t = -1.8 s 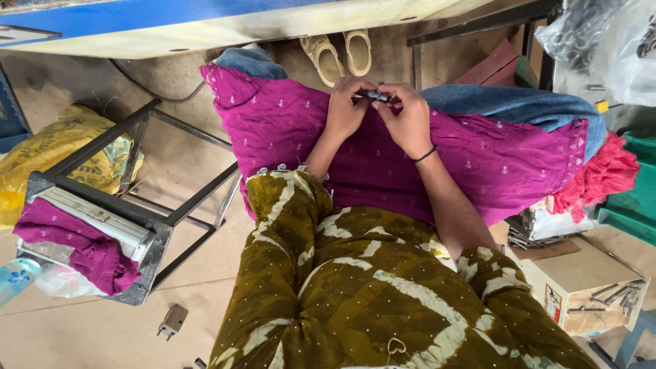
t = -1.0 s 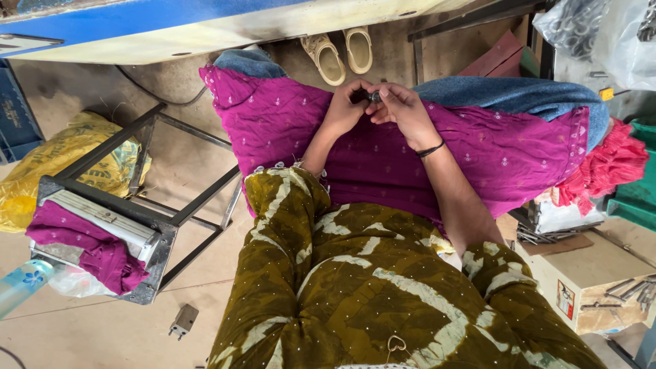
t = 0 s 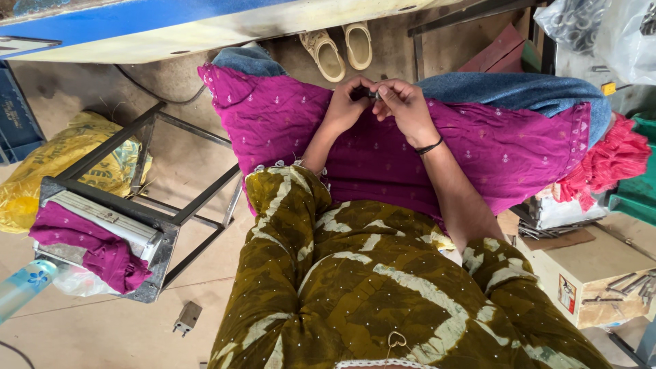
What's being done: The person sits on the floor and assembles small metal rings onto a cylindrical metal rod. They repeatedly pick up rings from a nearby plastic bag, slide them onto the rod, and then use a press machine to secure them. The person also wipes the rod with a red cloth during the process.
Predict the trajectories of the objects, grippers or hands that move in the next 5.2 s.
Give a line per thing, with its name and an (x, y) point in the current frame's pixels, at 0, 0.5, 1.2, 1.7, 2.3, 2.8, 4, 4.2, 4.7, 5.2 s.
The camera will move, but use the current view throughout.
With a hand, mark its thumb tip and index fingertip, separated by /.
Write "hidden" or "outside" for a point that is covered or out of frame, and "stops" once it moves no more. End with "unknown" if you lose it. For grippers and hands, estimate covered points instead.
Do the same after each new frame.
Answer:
small metal ring: (377, 94) (380, 92) (388, 86) (383, 84) (382, 86) (380, 86) (379, 86) (375, 87) (378, 92) (379, 92)
left hand: (368, 101)/(375, 89) (368, 99)/(374, 89) (367, 96)/(369, 84) (365, 94)/(367, 81) stops
right hand: (381, 88)/(374, 91) (386, 84)/(376, 88) (391, 87)/(386, 69) (382, 93)/(380, 72) (381, 94)/(380, 73) (381, 94)/(380, 75) (376, 98)/(379, 74) (375, 96)/(377, 78) (375, 101)/(375, 84) (374, 101)/(377, 85)

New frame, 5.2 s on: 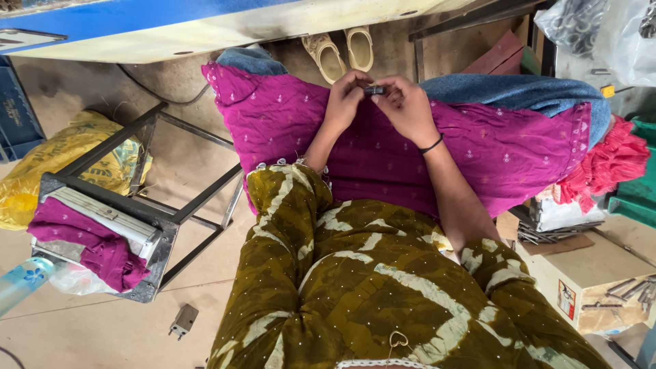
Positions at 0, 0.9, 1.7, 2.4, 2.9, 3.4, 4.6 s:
small metal ring: (380, 90) (370, 101) (379, 90) stops
right hand: (375, 100)/(379, 83) (376, 97)/(370, 96) (381, 95)/(375, 78) (377, 97)/(377, 78) (376, 99)/(377, 81) (375, 101)/(374, 83) (371, 98)/(381, 89)

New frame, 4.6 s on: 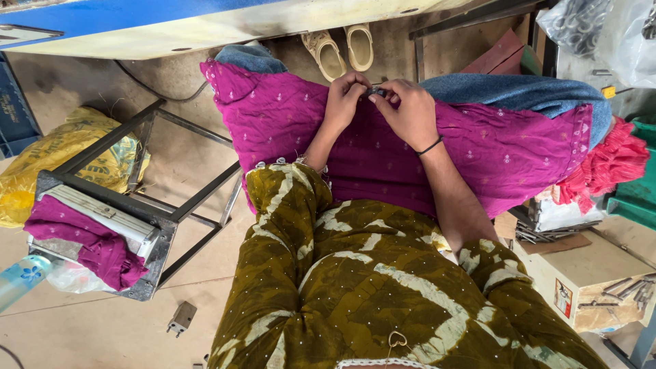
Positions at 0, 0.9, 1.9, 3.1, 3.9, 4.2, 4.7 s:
cylindrical metal rod: (370, 90) (370, 92) (371, 92) (358, 101) (423, 87) (542, 108) (537, 115)
small metal ring: (378, 92) (379, 94) (380, 92) (368, 102) hidden hidden hidden
left hand: (362, 86)/(368, 89) (363, 88)/(369, 90) (362, 84)/(369, 88) (354, 76)/(363, 97) (423, 76)/(419, 82) (541, 126)/(542, 128) (546, 119)/(550, 120)
right hand: (373, 99)/(382, 89) (376, 102)/(382, 93) (378, 102)/(382, 82) (375, 96)/(368, 98) (462, 88)/(448, 84) outside (646, 55)/(652, 44)

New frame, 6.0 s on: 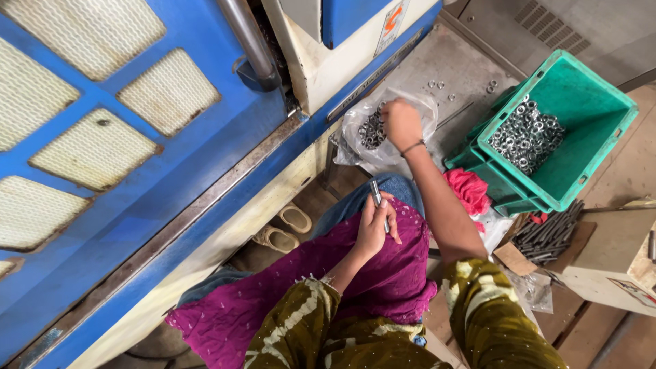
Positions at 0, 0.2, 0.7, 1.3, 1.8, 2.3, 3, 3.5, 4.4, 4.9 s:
cylindrical metal rod: (379, 203) (378, 205) (380, 205) (379, 203) (383, 202) (383, 205) (383, 204) (382, 206) (382, 202) (364, 210)
small metal ring: hidden (388, 120) (400, 147) (463, 71) (468, 85) (473, 100) stops
left hand: (384, 202)/(391, 199) (382, 203)/(389, 200) (384, 202)/(391, 199) (384, 200)/(390, 197) (387, 199)/(393, 197) (388, 203)/(395, 200) (387, 201)/(394, 198) (386, 203)/(394, 201) (388, 201)/(395, 199) (358, 201)/(374, 202)
right hand: (387, 115)/(386, 114) (392, 120)/(390, 113) (404, 147)/(400, 137) (466, 71)/(468, 65) (500, 71)/(493, 68) (513, 72)/(513, 65) (372, 133)/(366, 132) (378, 133)/(370, 130) (372, 126)/(369, 125) (369, 149)/(363, 140)

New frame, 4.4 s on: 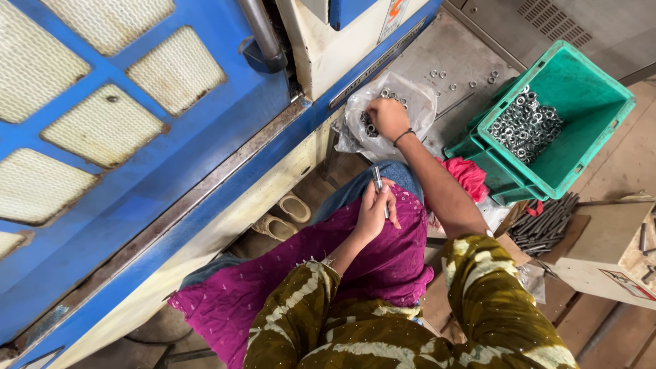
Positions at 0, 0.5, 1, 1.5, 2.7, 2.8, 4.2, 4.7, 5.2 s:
cylindrical metal rod: (380, 189) (362, 196) (297, 224) (291, 240) (286, 247) (286, 247) (288, 243) (288, 244) (285, 249)
small metal ring: hidden (361, 140) (295, 188) (305, 182) (285, 222) (286, 221) hidden hidden hidden
left hand: (386, 187)/(393, 186) (356, 186)/(372, 188) (300, 208)/(306, 218) (288, 218)/(295, 235) (280, 232)/(291, 243) (279, 232)/(290, 244) (284, 230)/(294, 234) (279, 232)/(293, 236) (277, 235)/(288, 246)
right hand: (372, 113)/(369, 112) (368, 134)/(362, 125) (299, 182)/(289, 176) (300, 169)/(298, 170) (289, 206)/(284, 211) (288, 207)/(283, 210) (293, 223)/(272, 217) (286, 193)/(280, 219) (296, 178)/(282, 210)

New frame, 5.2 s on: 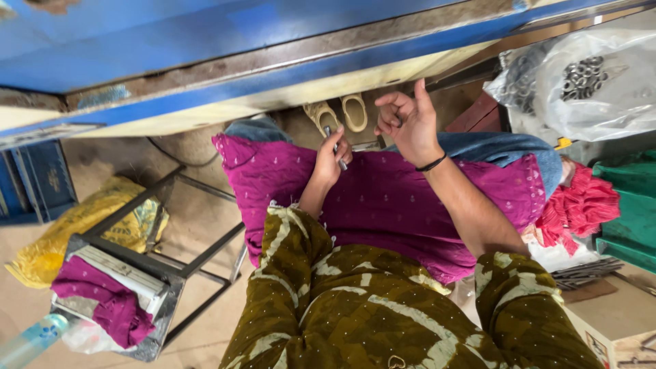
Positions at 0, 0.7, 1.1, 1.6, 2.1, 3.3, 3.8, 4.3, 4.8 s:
cylindrical metal rod: (335, 147) (377, 125) (437, 56) outside outside outside outside outside outside
small metal ring: hidden (444, 90) (468, 65) (459, 78) (462, 88) hidden hidden hidden hidden
blue sliding machine door: (164, 36) (164, 36) (164, 36) outside outside outside outside outside outside
left hand: (338, 128)/(339, 146) (384, 99)/(385, 132) (477, 31)/(463, 73) outside outside outside outside outside outside
right hand: (425, 81)/(380, 105) (504, 77)/(455, 75) (528, 62)/(487, 52) (509, 70)/(471, 62) (503, 78)/(468, 75) outside outside outside outside

